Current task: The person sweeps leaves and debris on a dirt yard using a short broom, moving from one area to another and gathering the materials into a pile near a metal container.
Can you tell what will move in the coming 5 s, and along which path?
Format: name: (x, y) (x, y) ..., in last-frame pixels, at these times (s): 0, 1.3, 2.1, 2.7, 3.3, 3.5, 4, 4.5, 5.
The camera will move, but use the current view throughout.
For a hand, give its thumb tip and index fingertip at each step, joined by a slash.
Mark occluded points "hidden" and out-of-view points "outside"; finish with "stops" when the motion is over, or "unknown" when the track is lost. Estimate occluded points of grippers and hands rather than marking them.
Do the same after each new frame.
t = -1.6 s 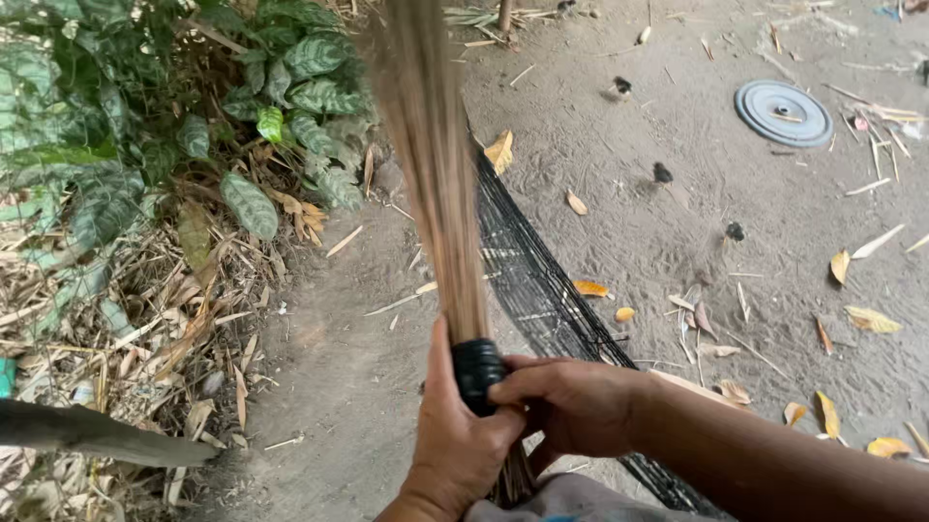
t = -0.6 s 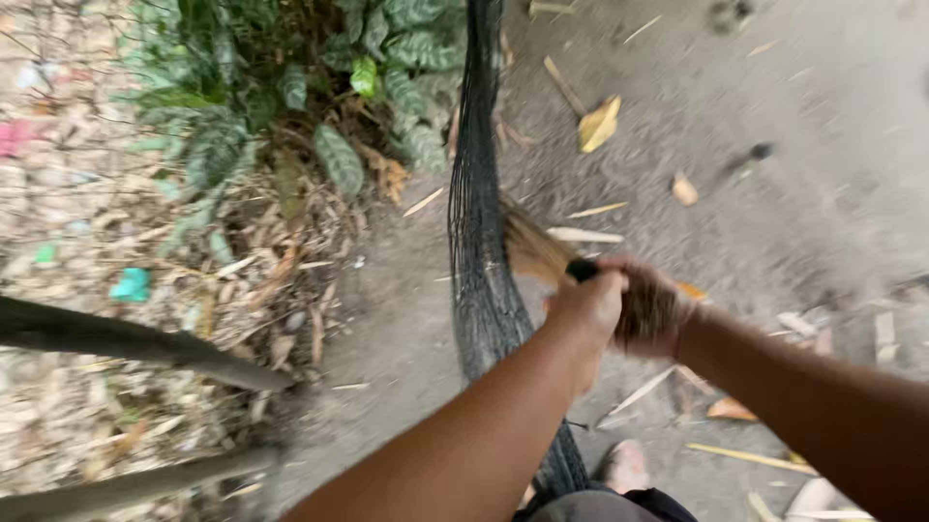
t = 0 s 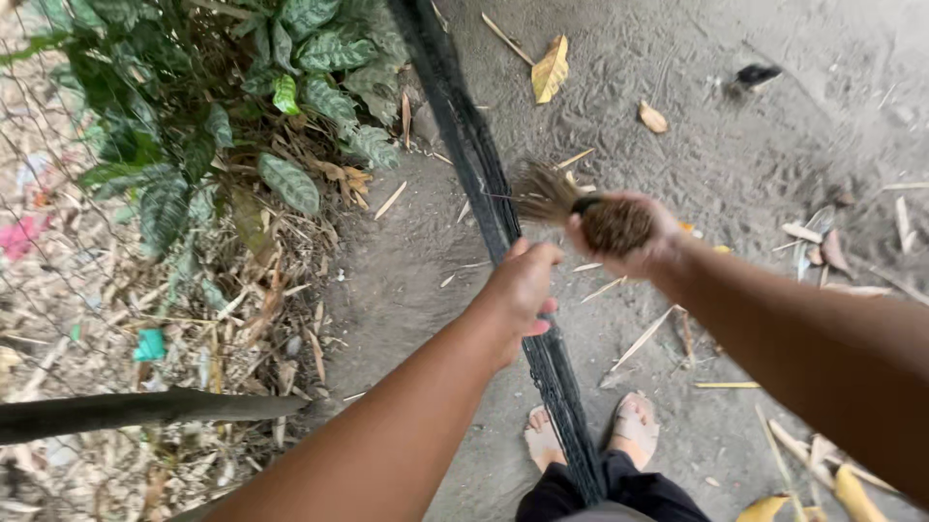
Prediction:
short stick broom with black band: (581, 209) outside outside (530, 139) (433, 74) (419, 57) (476, 10) (584, 6) outside
left hand: (556, 251)/(520, 238) (768, 233)/(699, 213) outside/(912, 276) (552, 142)/(556, 159) (446, 89)/(448, 104) (440, 53)/(440, 66) (498, 17)/(493, 28) (585, 36)/(577, 49) (697, 20)/(683, 31)
right hand: (598, 192)/(583, 202) outside outside (768, 248)/(758, 255) (547, 78)/(543, 98) (544, 49)/(539, 69) (538, 9)/(536, 41) (607, 58)/(599, 82) (737, 120)/(717, 129)

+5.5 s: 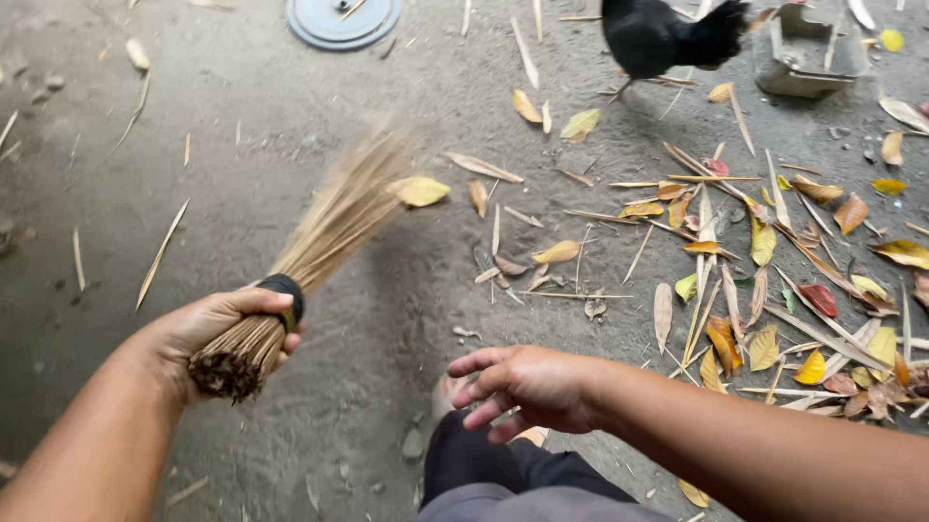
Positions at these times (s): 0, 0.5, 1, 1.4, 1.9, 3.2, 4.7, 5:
short stick broom with black band: (305, 268) (480, 173) (571, 207) (572, 216) (751, 257) outside (806, 89) (789, 58)
pile of dry leaves and debris: (755, 276) (755, 276) (755, 276) (755, 276) (755, 276) (865, 246) (813, 170) (813, 170)
left hand: (282, 302)/(288, 310) (461, 190)/(456, 207) (603, 195)/(602, 209) (608, 244)/(615, 274) (746, 297)/(728, 286) (843, 235)/(824, 241) (658, 76)/(651, 95) (651, 70)/(646, 88)
right hand: (471, 391)/(454, 371) (504, 281)/(494, 275) (594, 304)/(583, 293) (617, 296)/(602, 282) (757, 275)/(673, 277) outside (873, 59)/(818, 101) (836, 64)/(794, 73)

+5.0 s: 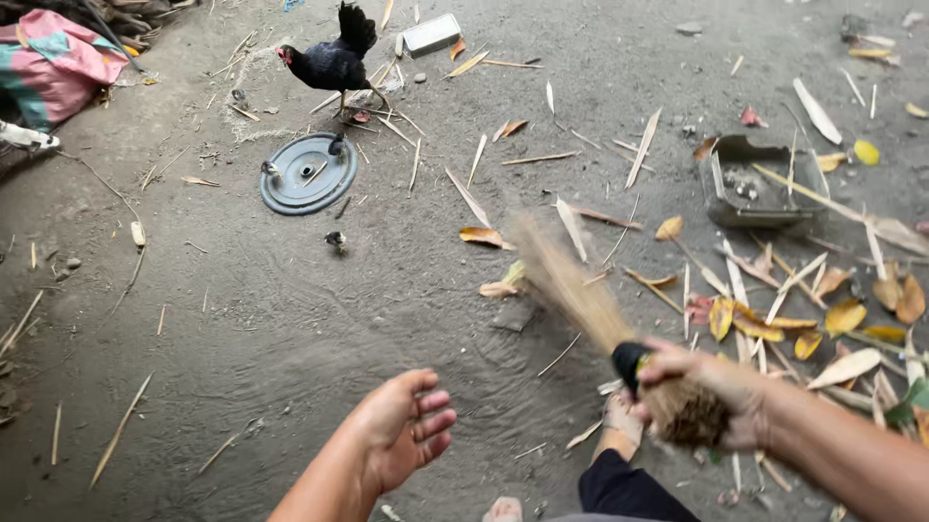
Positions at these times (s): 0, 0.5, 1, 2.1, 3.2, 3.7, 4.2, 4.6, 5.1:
short stick broom with black band: (610, 334) (685, 263) (769, 187) (580, 111) (677, 48) (768, 44) outside (926, 279) (715, 386)
left hand: (431, 374)/(438, 382) (521, 293)/(527, 306) (592, 205)/(591, 218) (477, 91)/(482, 104) (508, 80)/(507, 96) (652, 29)/(642, 51) (804, 15)/(784, 38) (912, 36)/(882, 62) (928, 56)/(906, 74)
right hand: (643, 363)/(631, 337) (740, 286)/(709, 271) (811, 198)/(763, 228) (611, 81)/(603, 119) (704, 51)/(683, 69) (822, 55)/(771, 86) outside outside/(913, 327) (761, 389)/(725, 374)

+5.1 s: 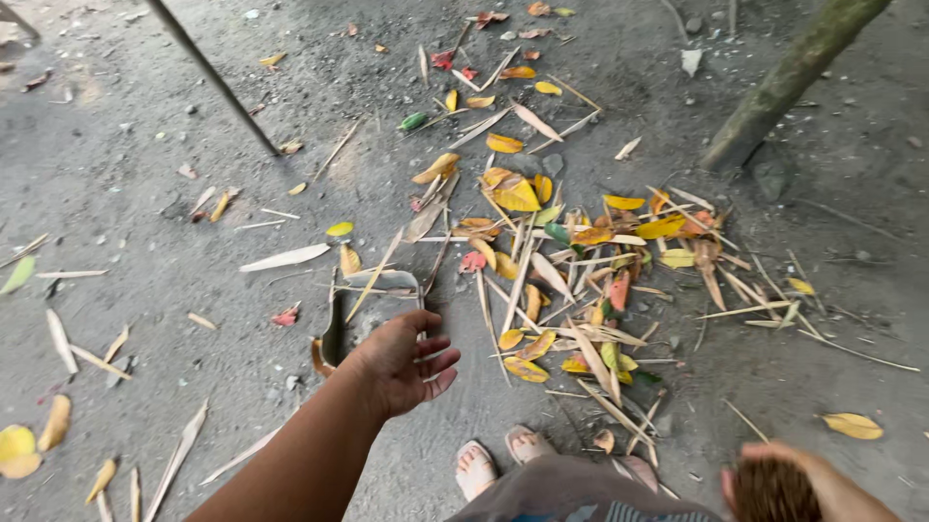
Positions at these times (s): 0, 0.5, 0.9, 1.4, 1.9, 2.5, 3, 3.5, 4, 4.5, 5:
short stick broom with black band: (769, 490) (570, 316) (827, 498) (681, 291) outside outside outside outside (883, 199) outside outside
pile of dry leaves and debris: (573, 268) (546, 221) (548, 214) (554, 213) (556, 197) (556, 197) (556, 197) (556, 197) (529, 193) (535, 188) (535, 188)
left hand: (438, 318)/(441, 328) (426, 334)/(429, 350) (483, 318)/(483, 331) (545, 341)/(537, 352) (740, 338)/(722, 345) (711, 289)/(695, 303) (710, 227)/(699, 237) (787, 266)/(774, 280) (775, 281)/(760, 292) (804, 263)/(790, 273) (790, 284)/(771, 296)
right hand: (754, 444)/(729, 465) (622, 352)/(586, 362) (822, 514)/(805, 517) (736, 321)/(697, 330) outside outside outside outside outside/(894, 234) outside outside

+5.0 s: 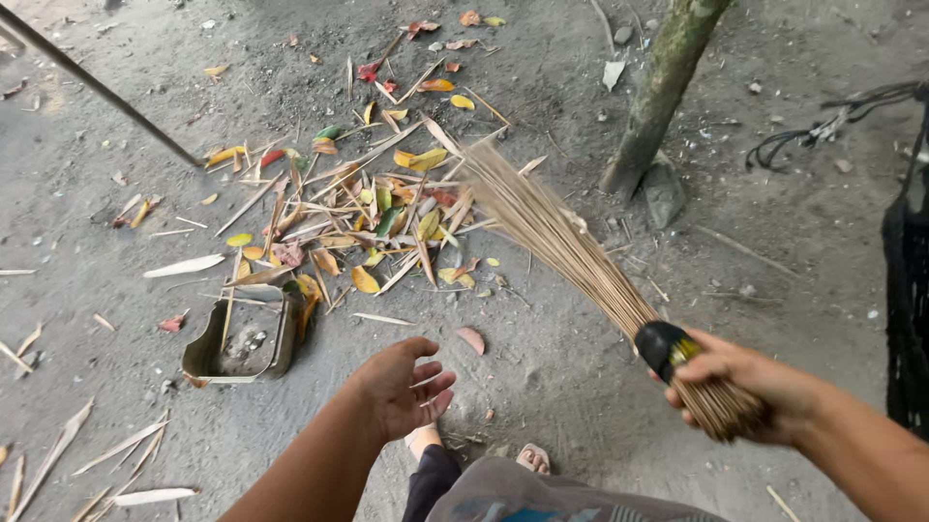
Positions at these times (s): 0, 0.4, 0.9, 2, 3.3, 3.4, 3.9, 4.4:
short stick broom with black band: (627, 312) (707, 391) (697, 318) (632, 345) (639, 303) (643, 306) (682, 293) (726, 338)
left hand: (434, 346)/(436, 354) (454, 330)/(454, 337) (429, 342)/(431, 349) (428, 360)/(433, 363) (407, 304)/(412, 313) (412, 296)/(416, 306) (391, 260)/(397, 268) (368, 268)/(371, 275)
right hand: (678, 366)/(664, 343) (708, 399)/(709, 401) (696, 359)/(694, 366) (683, 386)/(666, 383) (637, 323)/(643, 333) (665, 341)/(673, 332) (690, 314)/(701, 320) (737, 376)/(738, 372)

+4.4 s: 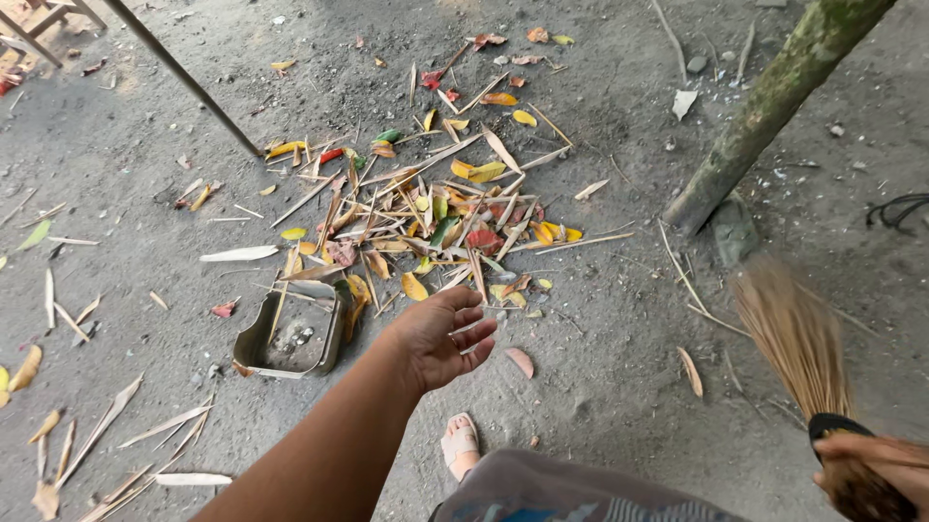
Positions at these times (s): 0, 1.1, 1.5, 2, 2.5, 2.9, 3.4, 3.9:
short stick broom with black band: (820, 399) (834, 388) (809, 421) (798, 385) (756, 391) (714, 385) (680, 307) (504, 269)
pile of dry leaves and debris: (425, 218) (425, 218) (425, 218) (425, 218) (425, 218) (425, 218) (425, 218) (391, 221)
left hand: (478, 295)/(477, 301) (522, 308)/(518, 315) (562, 303)/(558, 309) (643, 333)/(640, 337) (569, 326)/(567, 330) (523, 311)/(522, 316) (484, 306)/(487, 307) (434, 304)/(437, 313)
right hand: (835, 442)/(831, 437) (839, 421)/(846, 414) (842, 462)/(846, 462) (850, 452)/(827, 416) (841, 445)/(807, 413) (705, 364)/(702, 378) (673, 346)/(681, 337) (536, 293)/(531, 304)

